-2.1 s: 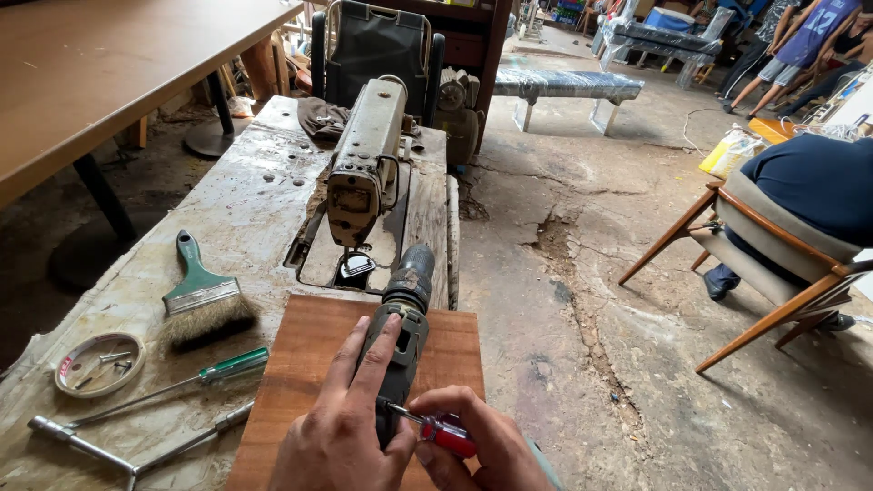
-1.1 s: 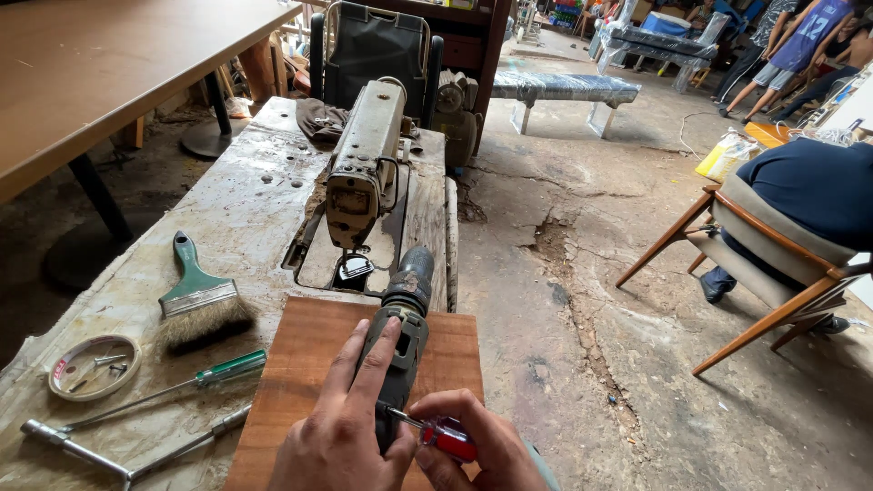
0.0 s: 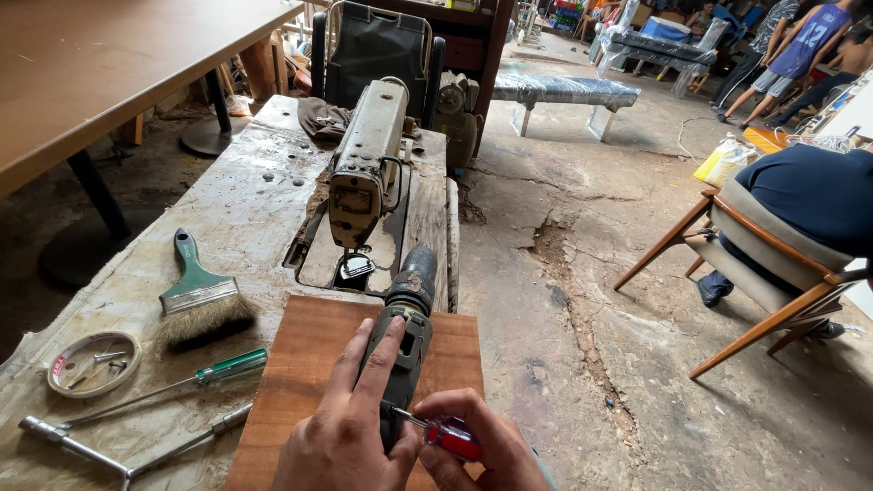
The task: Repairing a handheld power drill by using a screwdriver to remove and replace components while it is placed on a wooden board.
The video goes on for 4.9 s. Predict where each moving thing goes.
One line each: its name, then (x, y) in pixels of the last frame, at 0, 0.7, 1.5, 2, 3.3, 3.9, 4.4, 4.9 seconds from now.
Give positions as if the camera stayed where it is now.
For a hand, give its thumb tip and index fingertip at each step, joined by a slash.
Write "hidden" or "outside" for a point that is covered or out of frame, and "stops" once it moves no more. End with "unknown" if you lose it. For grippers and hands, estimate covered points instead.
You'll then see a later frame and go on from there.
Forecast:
dark gray cordless drill: (400, 341) (401, 341) (403, 341) (403, 340) (404, 339) (413, 345) (416, 365) (421, 356)
stubby red-handled screwdriver: (443, 434) (445, 433) (445, 425) (446, 424) (471, 413) (462, 431) (450, 426) (444, 424)
left hand: (408, 427)/(394, 312) (409, 429)/(395, 312) (407, 431)/(397, 314) (421, 432)/(396, 310) (409, 424)/(398, 307) (429, 406)/(400, 309) (423, 437)/(401, 330) (433, 435)/(411, 327)
right hand: (422, 448)/(423, 410) (425, 447)/(426, 413) (445, 443)/(438, 403) (443, 433)/(433, 406) (474, 431)/(471, 394) (462, 453)/(463, 410) (459, 438)/(442, 425) (448, 436)/(435, 427)

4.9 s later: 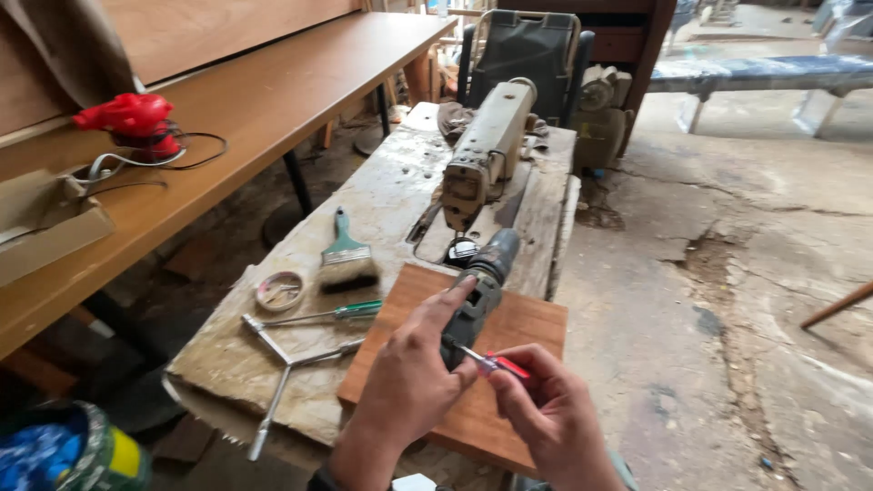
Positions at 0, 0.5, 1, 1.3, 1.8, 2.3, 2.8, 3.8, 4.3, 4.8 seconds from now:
stubby red-handled screwdriver: (496, 366) (484, 359) (492, 355) (505, 363) (503, 374) (503, 370) (496, 364) (491, 360) (526, 358) (498, 361)
right hand: (497, 374)/(490, 368) (499, 355)/(485, 375) (499, 371)/(482, 333) (509, 383)/(514, 351) (511, 394)/(518, 369) (507, 390)/(516, 360) (501, 383)/(501, 355) (513, 359)/(497, 379) (522, 379)/(523, 349) (512, 367)/(500, 367)

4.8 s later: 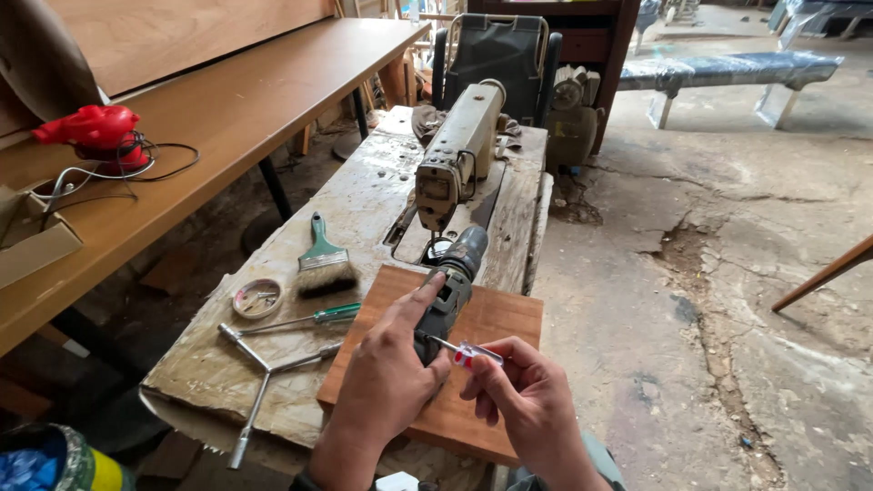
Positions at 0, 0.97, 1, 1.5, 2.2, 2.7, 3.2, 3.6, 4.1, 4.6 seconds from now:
dark gray cordless drill: (446, 293) (464, 304) (468, 311) (470, 311) (463, 315) stops
stubby red-handled screwdriver: (468, 355) (482, 359) (487, 363) (496, 376) (487, 369) (496, 372) (513, 366) (497, 374) stops
left hand: (446, 353)/(437, 264) (469, 366)/(459, 276) (471, 368)/(461, 278) (471, 368)/(462, 279) (469, 368)/(454, 292) (466, 370)/(456, 292) (465, 373)/(451, 291) (464, 382)/(454, 293) stops
right hand: (481, 360)/(471, 361) (501, 346)/(480, 369) (504, 345)/(481, 368) (498, 386)/(493, 353) (501, 374)/(492, 371) (488, 389)/(489, 362) (524, 381)/(509, 347) (512, 386)/(506, 374) (510, 383)/(503, 375) (509, 377)/(501, 393)

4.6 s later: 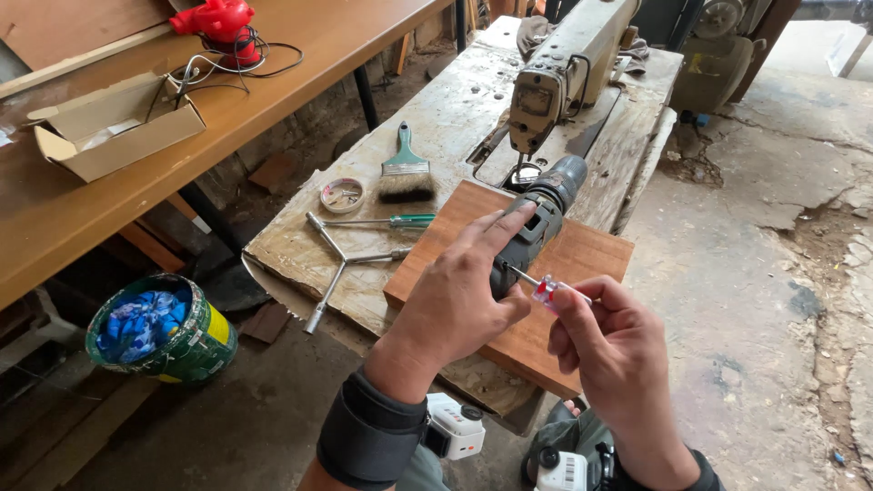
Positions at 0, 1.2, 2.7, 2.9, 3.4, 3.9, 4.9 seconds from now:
right hand: (567, 296)/(554, 313) (564, 303)/(557, 307) (567, 299)/(559, 300) (576, 289)/(556, 308) (553, 308)/(564, 277) (564, 302)/(561, 292) (549, 315)/(556, 279)

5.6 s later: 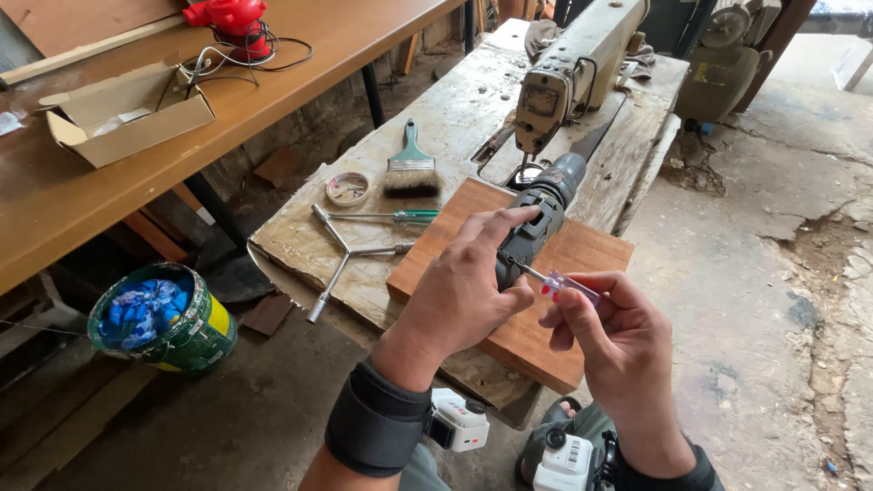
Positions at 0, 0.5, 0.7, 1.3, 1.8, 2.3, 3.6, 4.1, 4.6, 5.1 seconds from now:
right hand: (570, 295)/(560, 285) (559, 303)/(563, 282) (558, 308)/(562, 274) (574, 298)/(564, 285) (584, 285)/(558, 298) (553, 311)/(563, 280) (558, 302)/(571, 273) (563, 294)/(560, 290) (567, 291)/(559, 294) (580, 278)/(561, 308)

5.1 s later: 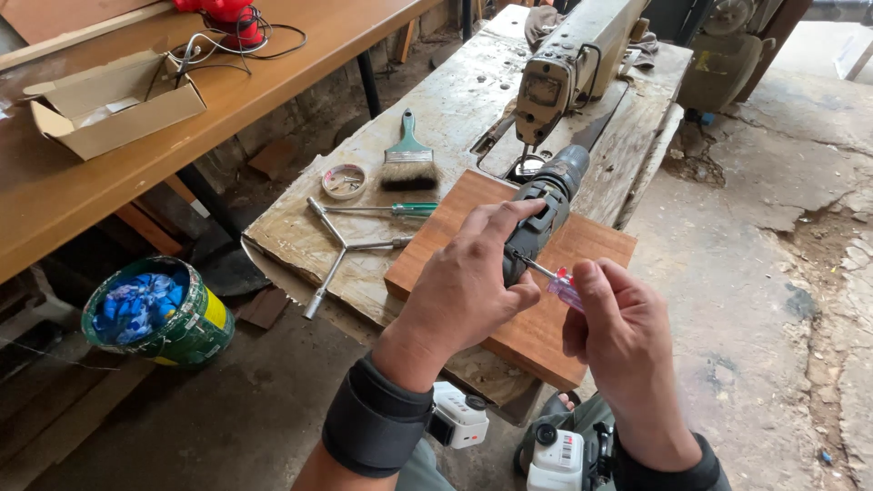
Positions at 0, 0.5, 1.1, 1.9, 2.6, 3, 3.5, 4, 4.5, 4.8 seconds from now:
dark gray cordless drill: (540, 211) (540, 213) (542, 210) (542, 217) (532, 210) (511, 207) (500, 206) (468, 207) (136, 240) (163, 323)
stubby red-handled screwdriver: (561, 284) (587, 275) (569, 278) (591, 288) (547, 268) (506, 261) (512, 264) (482, 271) (362, 141) hidden
small dark screw: hidden hidden hidden hidden hidden hidden hidden (466, 265) (348, 134) hidden
left hand: (535, 281)/(536, 194) (530, 278)/(535, 194) (537, 281)/(537, 193) (540, 274)/(537, 194) (534, 270)/(531, 198) (505, 261)/(505, 201) (500, 260)/(499, 203) (467, 275)/(456, 208) (181, 294)/(116, 259) (177, 367)/(123, 339)
right hand: (585, 271)/(565, 302) (581, 295)/(590, 258) (582, 288)/(574, 276) (550, 281)/(565, 244) (521, 267)/(528, 254) (504, 267)/(513, 257) (497, 269)/(514, 263) (463, 289)/(474, 266) (357, 155)/(363, 146) (358, 157)/(365, 152)

